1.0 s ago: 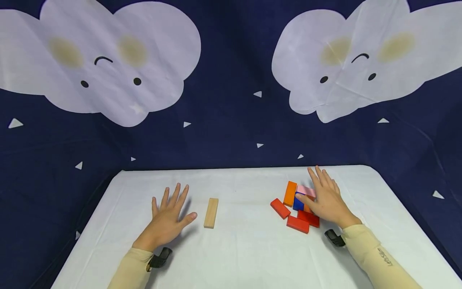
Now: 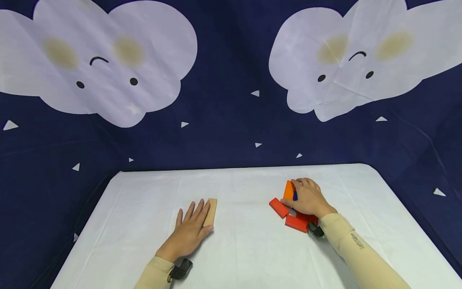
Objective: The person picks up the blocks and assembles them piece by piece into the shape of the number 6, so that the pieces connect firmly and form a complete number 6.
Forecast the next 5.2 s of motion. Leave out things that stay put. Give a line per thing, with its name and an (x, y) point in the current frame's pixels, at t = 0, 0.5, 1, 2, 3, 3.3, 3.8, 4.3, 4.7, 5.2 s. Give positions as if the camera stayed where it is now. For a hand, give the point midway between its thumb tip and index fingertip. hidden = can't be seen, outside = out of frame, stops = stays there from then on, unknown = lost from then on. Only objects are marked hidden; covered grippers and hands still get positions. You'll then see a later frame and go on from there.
bright orange block: (289, 192) (288, 192) (288, 189) (268, 183) (241, 185) (233, 186) (223, 186) (219, 187) stops
right hand: (288, 190) (288, 191) (288, 188) (268, 182) (240, 185) (232, 185) (223, 185) (219, 187) stops

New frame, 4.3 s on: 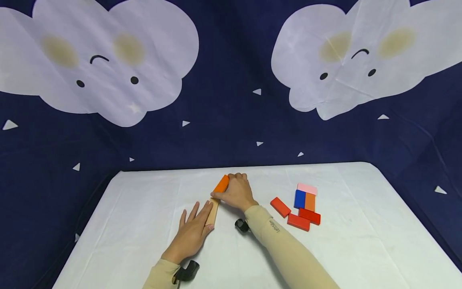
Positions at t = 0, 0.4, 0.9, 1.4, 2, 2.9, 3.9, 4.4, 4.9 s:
right hand: (220, 186) (220, 185) (220, 185) (219, 185) (226, 182) (265, 190) (279, 208) stops

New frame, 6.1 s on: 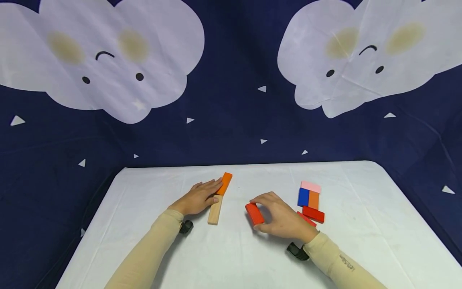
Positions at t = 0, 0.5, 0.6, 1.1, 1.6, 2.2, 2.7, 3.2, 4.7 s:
red block: (255, 214) (241, 220) (238, 221) (227, 227) (218, 232) (215, 235) stops
right hand: (253, 216) (239, 221) (236, 222) (224, 227) (216, 233) (212, 237) (212, 237) (211, 237) (238, 224)

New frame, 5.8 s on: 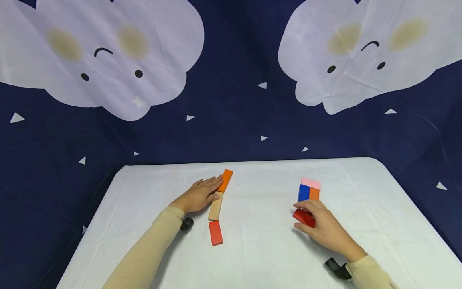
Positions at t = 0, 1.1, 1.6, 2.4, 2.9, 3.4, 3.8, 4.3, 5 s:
red block: (303, 218) (293, 217) (293, 217) (287, 219) (273, 227) (256, 231) (243, 237) (234, 243) (235, 248)
right hand: (294, 216) (290, 218) (294, 218) (287, 221) (274, 229) (256, 234) (244, 239) (235, 246) (237, 251)

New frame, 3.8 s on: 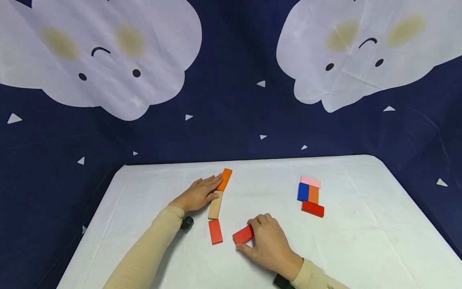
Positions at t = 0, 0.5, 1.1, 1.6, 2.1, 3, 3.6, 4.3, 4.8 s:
red block: (243, 235) (233, 242) (235, 246) (233, 251) stops
right hand: (244, 238) (235, 244) (237, 250) (236, 254) (236, 258) (232, 260) (241, 248) (280, 219) (302, 209)

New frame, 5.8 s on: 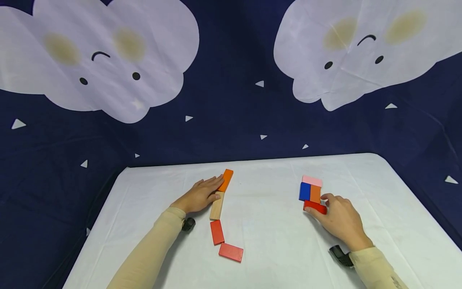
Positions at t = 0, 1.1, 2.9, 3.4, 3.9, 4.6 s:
red block: (315, 208) (314, 214) (290, 223) (281, 229) (274, 234) (262, 241)
right hand: (315, 206) (314, 212) (291, 224) (281, 230) (273, 236) (261, 243)

